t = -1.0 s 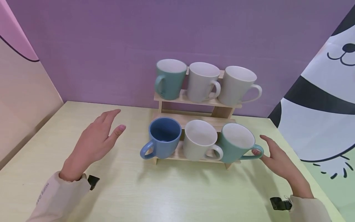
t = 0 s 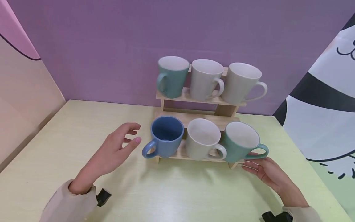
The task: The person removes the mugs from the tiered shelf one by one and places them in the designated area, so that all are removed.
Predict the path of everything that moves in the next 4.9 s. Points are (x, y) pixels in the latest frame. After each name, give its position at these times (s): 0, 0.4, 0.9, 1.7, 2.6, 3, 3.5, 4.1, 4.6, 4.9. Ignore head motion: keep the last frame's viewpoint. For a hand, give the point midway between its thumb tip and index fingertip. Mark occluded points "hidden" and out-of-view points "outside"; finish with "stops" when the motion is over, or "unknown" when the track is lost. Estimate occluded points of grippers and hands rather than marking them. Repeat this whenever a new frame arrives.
left hand: (149, 132) (151, 134) (157, 139) (159, 148) (170, 131) (170, 130) (171, 121) (173, 92) (171, 75) unknown

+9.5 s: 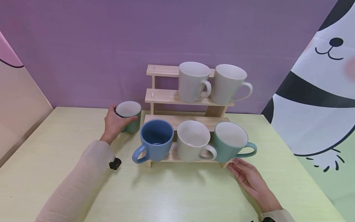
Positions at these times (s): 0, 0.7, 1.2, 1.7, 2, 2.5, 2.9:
left hand: (136, 111) (137, 112) (133, 108) (131, 97) (135, 93) (144, 88) unknown

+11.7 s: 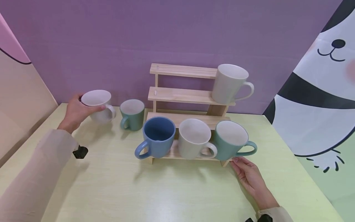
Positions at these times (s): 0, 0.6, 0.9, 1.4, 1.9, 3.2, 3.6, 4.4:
white mug: (99, 106) (100, 114) (100, 116) (99, 117) (100, 116) (104, 118) stops
left hand: (107, 102) (108, 108) (108, 110) (106, 111) (106, 109) (111, 95) (120, 88) unknown

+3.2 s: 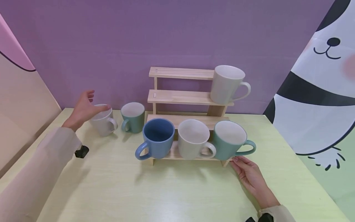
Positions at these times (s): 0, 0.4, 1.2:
left hand: (112, 98) (120, 91) unknown

